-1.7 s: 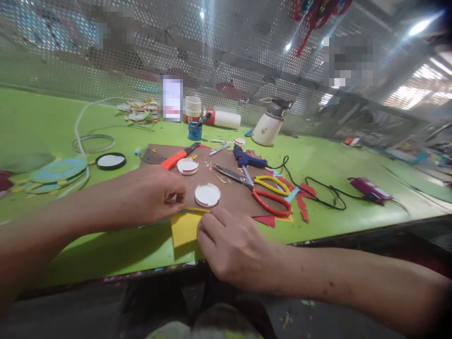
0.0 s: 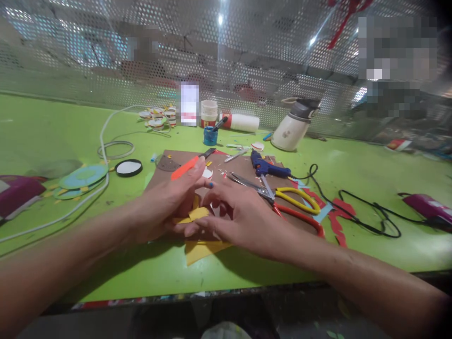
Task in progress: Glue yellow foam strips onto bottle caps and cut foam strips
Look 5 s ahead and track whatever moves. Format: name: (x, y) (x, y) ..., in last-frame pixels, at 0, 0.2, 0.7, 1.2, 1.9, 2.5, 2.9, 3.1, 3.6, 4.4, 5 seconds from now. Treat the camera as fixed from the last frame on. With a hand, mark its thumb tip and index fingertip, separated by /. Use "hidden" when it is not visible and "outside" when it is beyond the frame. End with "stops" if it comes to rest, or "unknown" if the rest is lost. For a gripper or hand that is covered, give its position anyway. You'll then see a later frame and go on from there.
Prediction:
bunch of short yellow foam strips: (194, 216) (195, 216) (191, 217) (186, 209) (179, 200) hidden hidden hidden hidden hidden hidden
short yellow foam strip: hidden hidden (201, 208) (215, 207) (227, 191) (227, 195) (225, 197) stops
left hand: (205, 163)/(225, 195) (204, 164)/(216, 208) (216, 175)/(219, 207) (222, 204)/(210, 223) (211, 186)/(201, 196) (212, 210)/(207, 209) (218, 216)/(212, 223) (218, 220)/(213, 225) (212, 221)/(212, 226) stops
right hand: (202, 215)/(207, 217) (200, 221)/(210, 220) (204, 216)/(215, 218) (214, 206)/(219, 212) (230, 190)/(236, 196) (238, 192)/(235, 198) (234, 194)/(232, 200) (234, 194)/(233, 200) (235, 194)/(237, 201) (235, 196)/(234, 202) (230, 194)/(229, 200)

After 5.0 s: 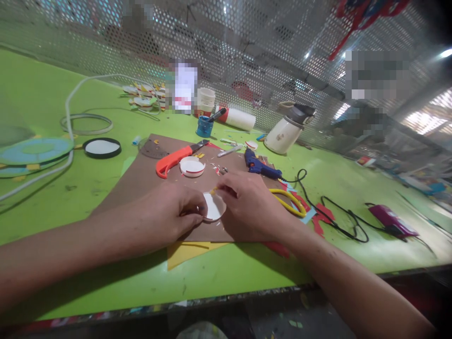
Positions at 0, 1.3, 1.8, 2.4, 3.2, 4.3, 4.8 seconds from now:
left hand: (201, 217)/(201, 226) (202, 217)/(199, 227) (200, 218)/(200, 228) (201, 218)/(199, 228) (198, 219)/(194, 231) (199, 217)/(195, 227) (194, 213)/(197, 217)
right hand: (222, 190)/(220, 197) (226, 198)/(222, 202) (221, 192)/(221, 198) (218, 195)/(218, 193) (216, 196)/(213, 184) (223, 193)/(216, 172) (237, 180)/(230, 182)

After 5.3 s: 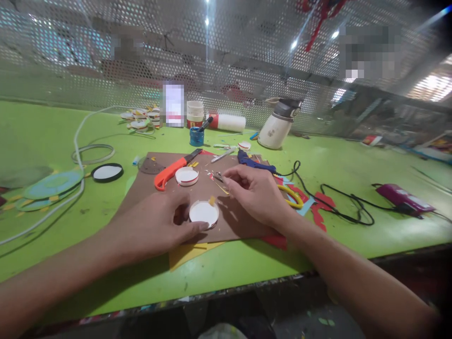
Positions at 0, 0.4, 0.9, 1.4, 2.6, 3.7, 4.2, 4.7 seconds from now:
white bottle cap: (203, 215) (212, 221) (212, 222) hidden (200, 215) hidden hidden (202, 220)
blue hot glue gun: (254, 164) (254, 164) (254, 164) (254, 164) (262, 181) hidden hidden (252, 197)
left hand: (205, 223)/(182, 225) (197, 217)/(183, 222) (212, 238)/(206, 225) unknown
right hand: (225, 180)/(221, 183) (222, 188)/(214, 185) (226, 188)/(213, 187) (268, 155)/(258, 154) (268, 196)/(267, 203) unknown

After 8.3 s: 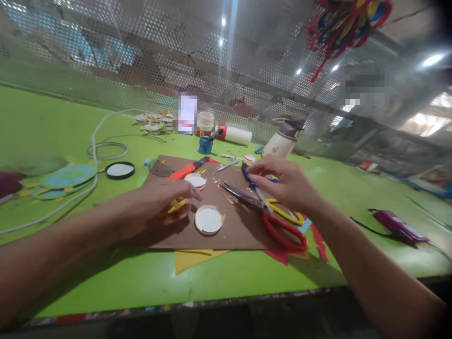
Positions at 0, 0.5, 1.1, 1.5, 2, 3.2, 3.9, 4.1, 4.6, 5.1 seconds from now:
bunch of short yellow foam strips: hidden (182, 208) (170, 212) (176, 206) hidden hidden hidden hidden hidden hidden
short yellow foam strip: hidden hidden (178, 200) (192, 182) (212, 203) (213, 203) (213, 209) stops
right hand: (252, 176)/(246, 175) (211, 195)/(206, 201) (184, 201)/(186, 203) (191, 188)/(196, 189) (216, 199)/(210, 204) (219, 199)/(217, 205) (220, 202)/(223, 210) stops

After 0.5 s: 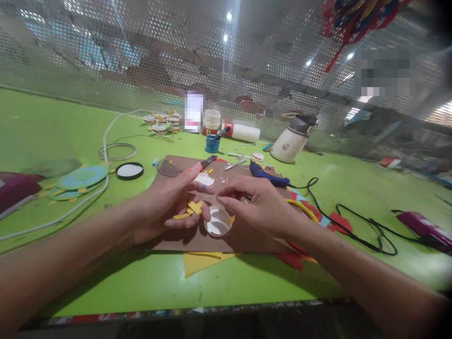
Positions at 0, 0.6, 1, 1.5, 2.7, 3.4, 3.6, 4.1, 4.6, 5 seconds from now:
bunch of short yellow foam strips: (191, 210) (179, 214) (185, 208) hidden hidden hidden hidden hidden hidden hidden
short yellow foam strip: hidden (187, 202) (201, 183) (221, 204) (223, 204) (222, 210) stops
left hand: (205, 168)/(217, 192) (198, 157)/(218, 194) (204, 167)/(212, 192) (222, 204)/(215, 214) (224, 241)/(216, 219) (219, 236)/(223, 212) (220, 238)/(220, 214) stops
right hand: (220, 197)/(215, 202) (193, 202)/(195, 204) (200, 190)/(205, 191) (226, 200)/(220, 206) (228, 200)/(226, 206) (230, 203)/(232, 212) (229, 203)/(233, 213) (232, 203)/(234, 214) (230, 203)/(234, 213) (227, 205)/(229, 214)

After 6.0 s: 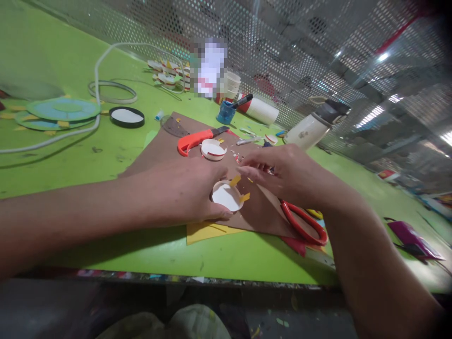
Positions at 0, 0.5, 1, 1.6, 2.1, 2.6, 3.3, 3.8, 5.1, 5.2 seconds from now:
left hand: (227, 208)/(223, 193) (228, 209)/(219, 193) (227, 210)/(220, 194) (226, 209)/(217, 194) (227, 208)/(220, 194) (224, 209)/(218, 197) (226, 210)/(218, 198) (228, 209)/(219, 197) (228, 206)/(216, 192) (228, 206)/(214, 192)
right hand: (245, 170)/(246, 177) (242, 183)/(237, 186) (240, 182)/(235, 185) (242, 181)/(237, 186) (243, 181)/(235, 183) (245, 181)/(238, 185) (243, 182)/(238, 185) (247, 180)/(241, 188) (258, 166)/(247, 160) (256, 170)/(249, 173)

